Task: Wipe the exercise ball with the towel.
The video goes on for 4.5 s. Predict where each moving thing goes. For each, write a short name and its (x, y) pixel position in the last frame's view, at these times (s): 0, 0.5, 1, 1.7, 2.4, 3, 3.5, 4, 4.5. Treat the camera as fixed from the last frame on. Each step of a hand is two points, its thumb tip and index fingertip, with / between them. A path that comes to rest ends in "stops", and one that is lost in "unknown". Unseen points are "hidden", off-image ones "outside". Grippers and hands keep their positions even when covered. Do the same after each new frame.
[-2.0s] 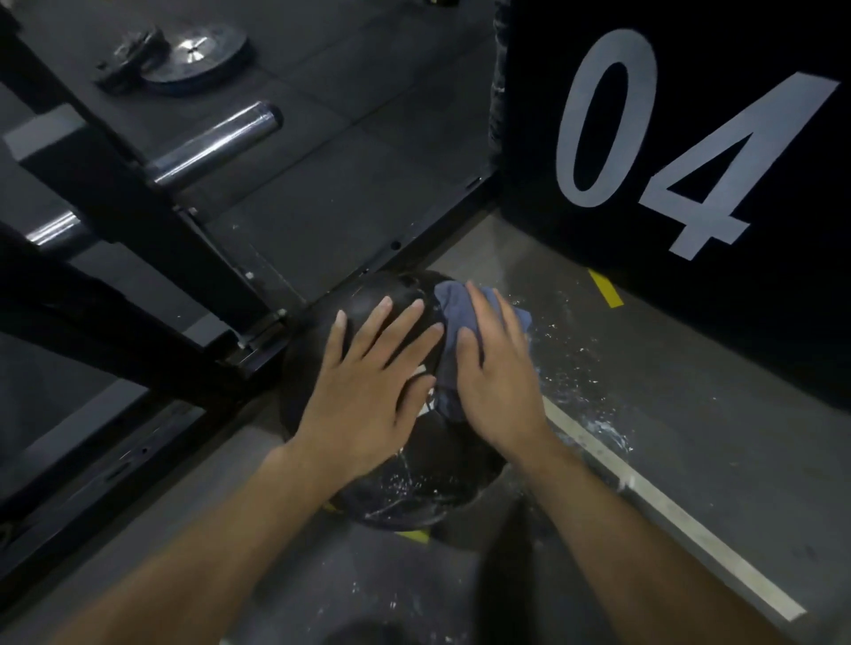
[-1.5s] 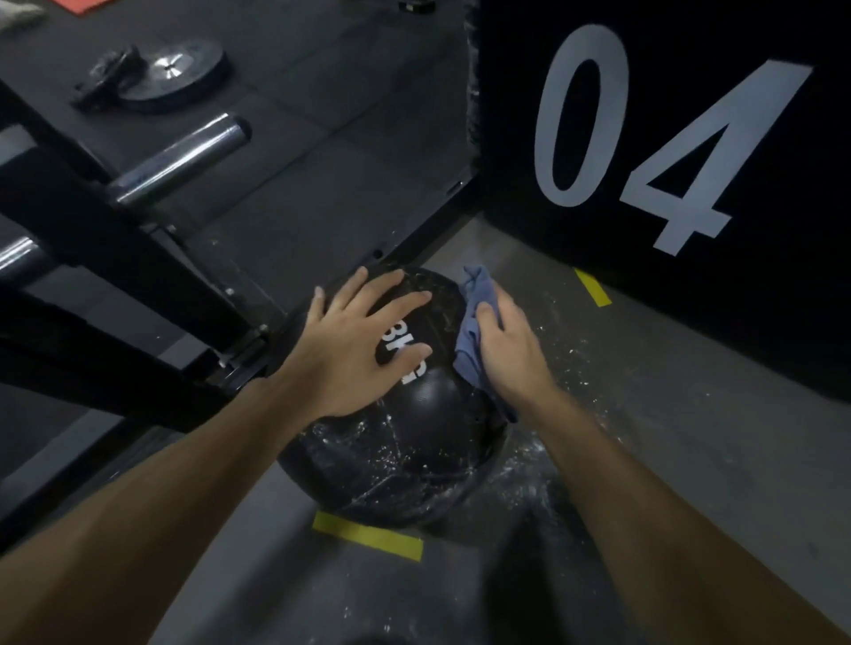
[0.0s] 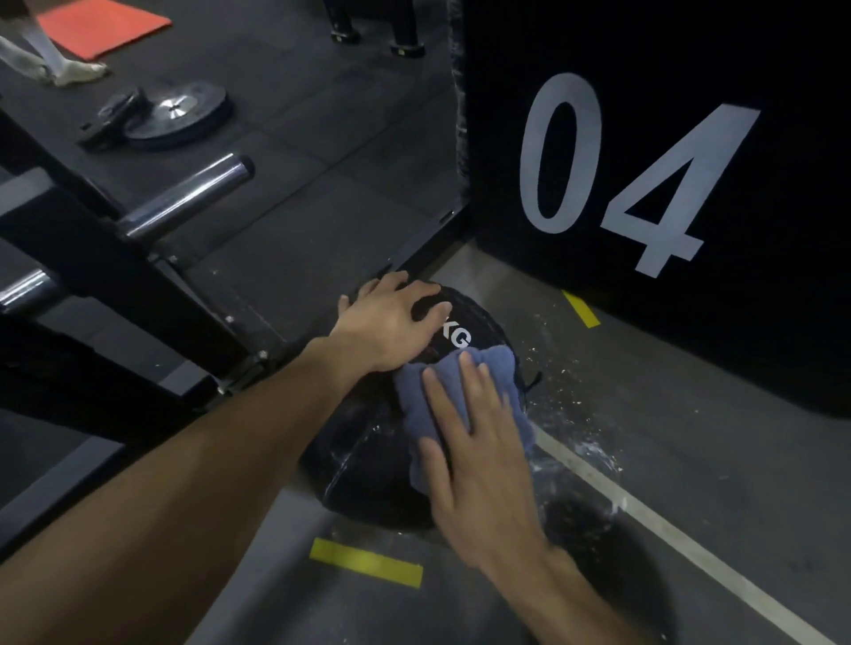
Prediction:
black 3 kg exercise ball: (412, 406) (400, 422) (412, 404) (409, 398) (393, 440) (425, 458) (452, 484) (418, 467) (384, 414)
blue towel: (461, 406) (468, 356) (437, 439) (465, 341) (484, 396) (527, 414) (551, 436) (503, 466) (452, 407)
left hand: (448, 303)/(440, 282) (396, 330)/(397, 299) (411, 296)/(409, 280) (396, 314)/(402, 291) (369, 395)/(358, 368) (385, 365)/(337, 343) (422, 438)/(390, 368) (447, 389)/(403, 328) (392, 356)/(371, 307)
right hand: (432, 422)/(438, 360) (453, 334)/(450, 296) (390, 460)/(403, 395) (442, 324)/(446, 283) (489, 357)/(490, 325) (527, 366)/(534, 352) (550, 385)/(542, 360) (512, 434)/(526, 386) (449, 387)/(475, 343)

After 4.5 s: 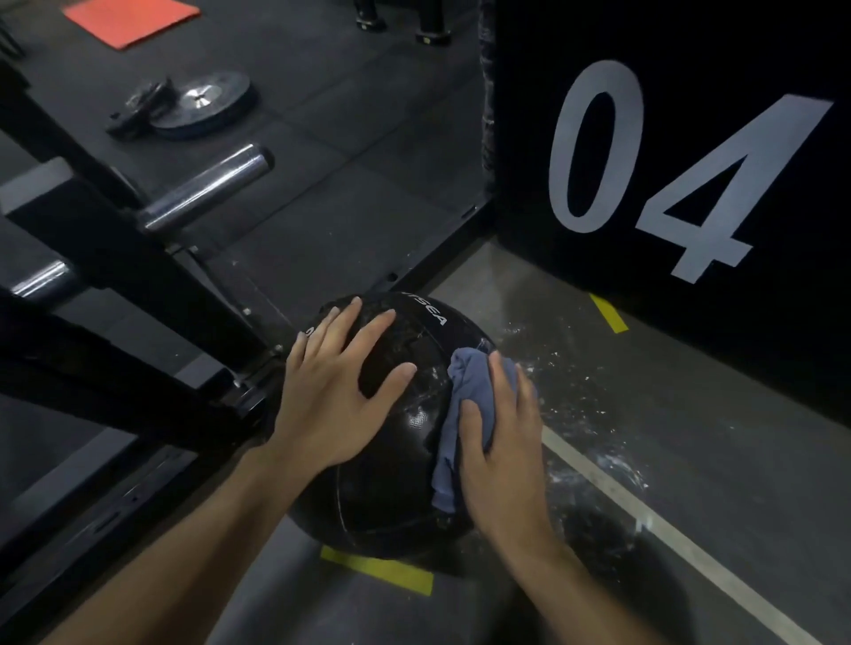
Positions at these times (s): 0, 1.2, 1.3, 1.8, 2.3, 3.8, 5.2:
black 3 kg exercise ball: (399, 423) (387, 409) (377, 401) (382, 374) (361, 372) (387, 378) (467, 454)
blue towel: (471, 419) (445, 336) (435, 326) (432, 298) (414, 340) (485, 347) (510, 374)
left hand: (410, 364)/(389, 309) (370, 328)/(363, 292) (359, 311)/(349, 288) (390, 310)/(374, 279) (347, 295)/(349, 269) (292, 345)/(280, 332) (436, 340)/(464, 301)
right hand: (469, 398)/(498, 351) (441, 295)/(428, 303) (434, 287)/(424, 287) (437, 269)/(424, 272) (404, 345)/(406, 303) (482, 298)/(491, 290) (501, 369)/(499, 315)

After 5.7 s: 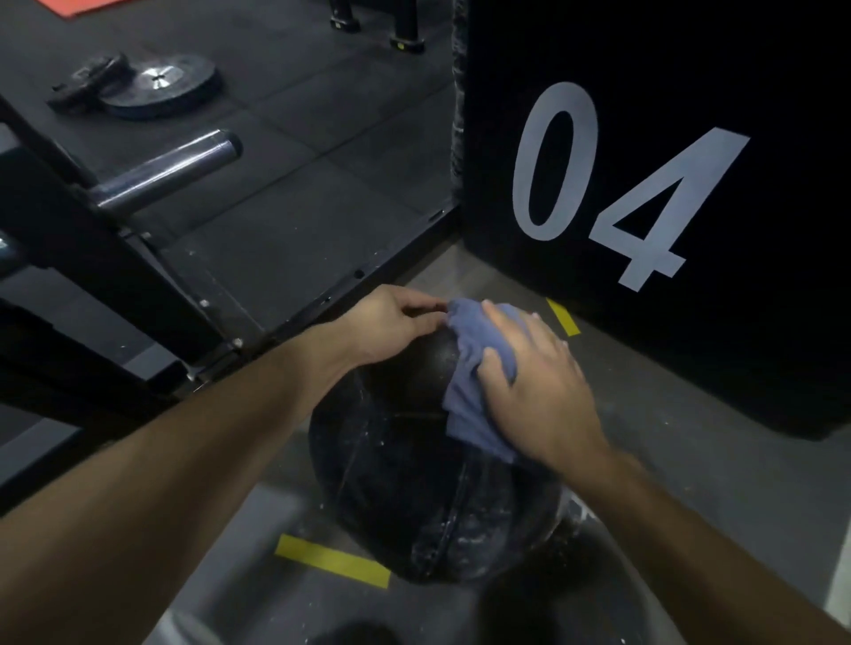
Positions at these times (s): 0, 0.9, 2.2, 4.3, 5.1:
black 3 kg exercise ball: (432, 446) (435, 441) (419, 449) (410, 420) (421, 409)
blue towel: (485, 372) (498, 390) (490, 372) (478, 469) (486, 327)
left hand: (440, 317)/(449, 306) (384, 314)/(396, 306) (423, 335)/(432, 316) (415, 278)/(422, 283) (412, 299)/(420, 281)
right hand: (487, 351)/(488, 306) (502, 387)/(506, 330) (507, 337)/(487, 346) (439, 497)/(461, 431) (500, 313)/(485, 301)

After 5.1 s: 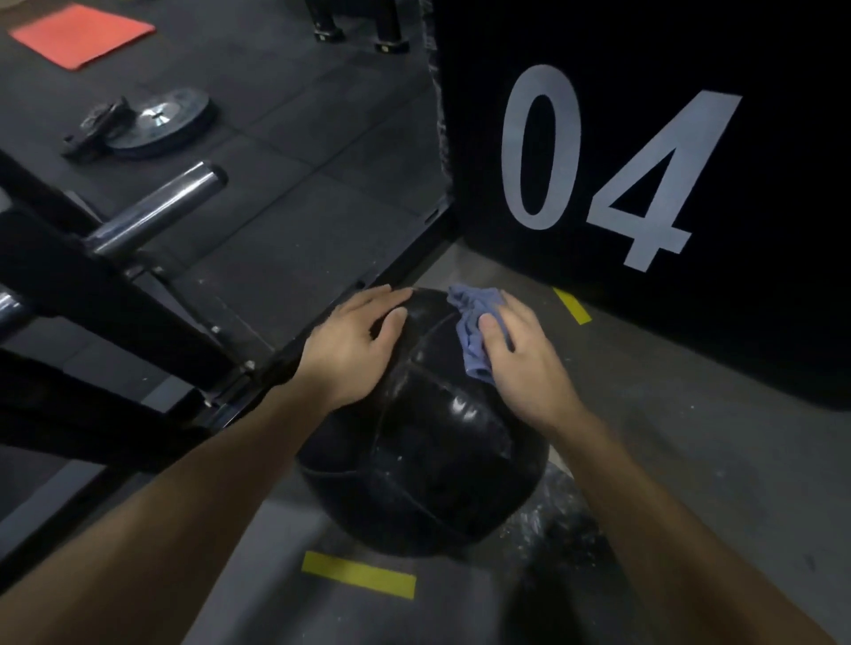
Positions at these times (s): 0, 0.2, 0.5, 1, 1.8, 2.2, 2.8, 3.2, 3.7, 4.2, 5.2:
black 3 kg exercise ball: (420, 420) (429, 406) (434, 402) (429, 398) (356, 444) (352, 453) (345, 463) (352, 478) (477, 413) (476, 408) (465, 410)
blue towel: (479, 330) (482, 372) (456, 407) (523, 395) (351, 483) (391, 490) (394, 507) (407, 543) (532, 469) (525, 454) (510, 380)
left hand: (399, 310)/(408, 289) (421, 276)/(426, 270) (433, 269)/(440, 270) (420, 265)/(425, 265) (243, 379)/(272, 360) (321, 319)/(299, 341) (386, 314)/(350, 347) (394, 329)/(369, 351) (398, 312)/(402, 313) (470, 304)/(459, 273) (417, 308)/(423, 287)
right hand: (491, 314)/(476, 302) (448, 393)/(444, 342) (410, 430)/(411, 372) (514, 398)/(550, 355) (299, 535)/(302, 474) (345, 516)/(390, 437) (390, 503)/(470, 442) (434, 509)/(479, 465) (520, 457)/(576, 394) (498, 467)/(551, 421) (460, 427)/(473, 356)

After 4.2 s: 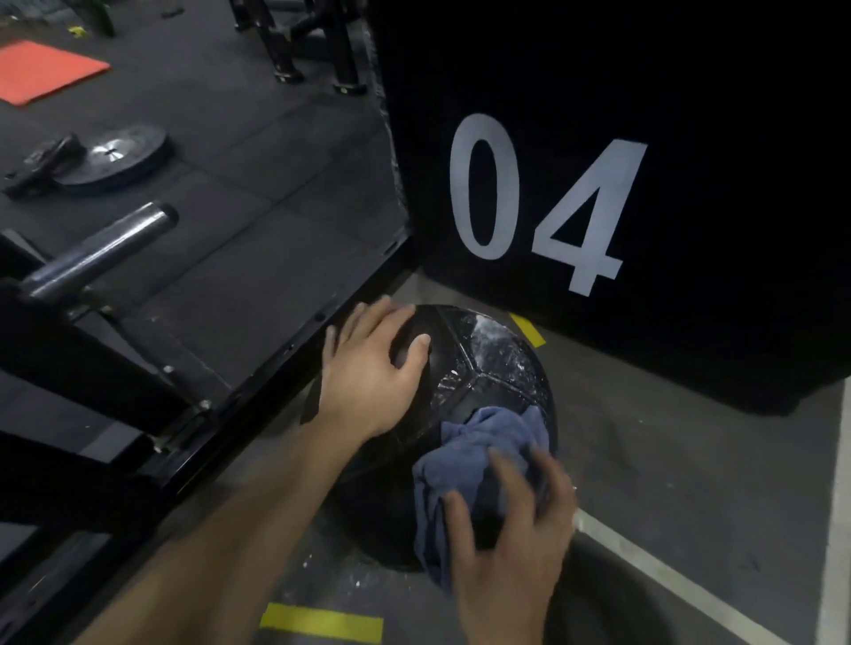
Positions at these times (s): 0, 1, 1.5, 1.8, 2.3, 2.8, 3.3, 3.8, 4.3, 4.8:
black 3 kg exercise ball: (431, 436) (420, 438) (415, 446) (412, 456) (413, 452) (416, 462) (408, 467) (397, 476) (399, 510) (388, 521)
blue towel: (476, 479) (459, 407) (445, 399) (433, 361) (438, 405) (469, 452) (494, 380) (423, 414) (479, 390) (416, 482)
left hand: (420, 335)/(410, 304) (367, 341)/(376, 319) (364, 364)/(371, 335) (359, 371)/(372, 345) (342, 364)/(358, 342) (401, 348)/(379, 334) (372, 364)/(356, 350) (346, 392)/(336, 360) (324, 476)/(315, 425) (321, 533)/(303, 463)
right hand: (450, 495)/(499, 444) (412, 457)/(423, 385) (389, 407)/(398, 350) (396, 311)/(399, 327) (395, 421)/(407, 350) (441, 442)/(471, 380) (486, 325)/(488, 326) (383, 400)/(388, 346) (450, 356)/(446, 374) (375, 552)/(359, 448)

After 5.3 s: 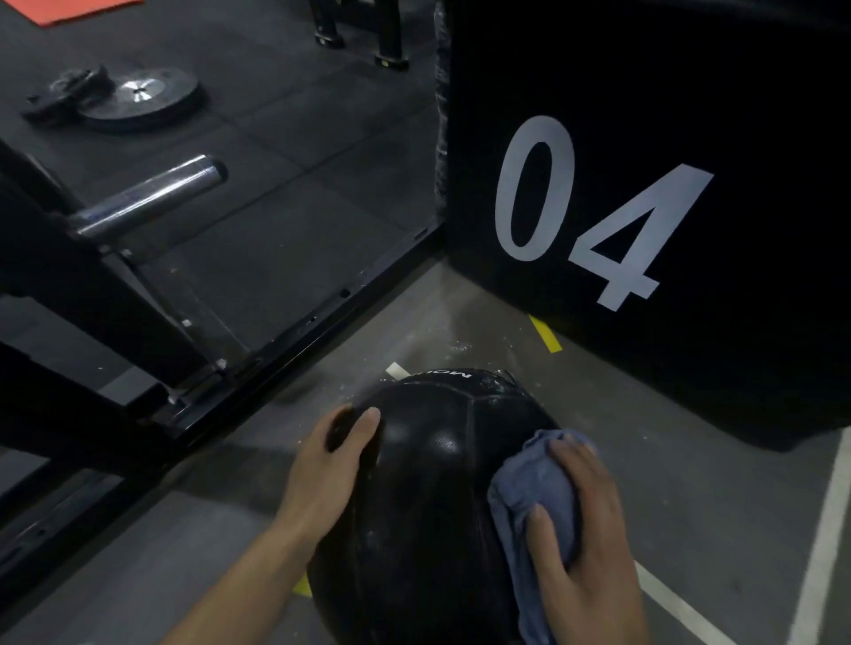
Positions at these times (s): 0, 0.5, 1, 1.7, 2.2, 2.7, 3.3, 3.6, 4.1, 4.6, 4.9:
black 3 kg exercise ball: (445, 516) (441, 509) (414, 476) (414, 482) (410, 473) (411, 483) (409, 470) (424, 458) (460, 445) (476, 428) (472, 424)
blue towel: (539, 519) (531, 506) (481, 522) (452, 428) (464, 475) (495, 380) (445, 450) (475, 400) (532, 392) (554, 379) (469, 488)
left hand: (373, 408)/(371, 409) (390, 374)/(385, 382) (334, 418)/(322, 383) (341, 447)/(322, 398) (380, 396)/(363, 360) (379, 419)/(364, 380) (388, 381)/(378, 359) (393, 366)/(395, 332) (462, 348)/(458, 316) (479, 320)/(472, 303) (475, 320)/(468, 304)
right hand: (536, 509)/(555, 443) (530, 478)/(557, 414) (464, 531)/(506, 446) (444, 392)/(475, 342) (436, 468)/(461, 403) (490, 343)/(488, 361) (413, 467)/(411, 408) (478, 371)/(474, 346) (538, 364)/(530, 339) (556, 341)/(550, 332) (437, 548)/(407, 483)

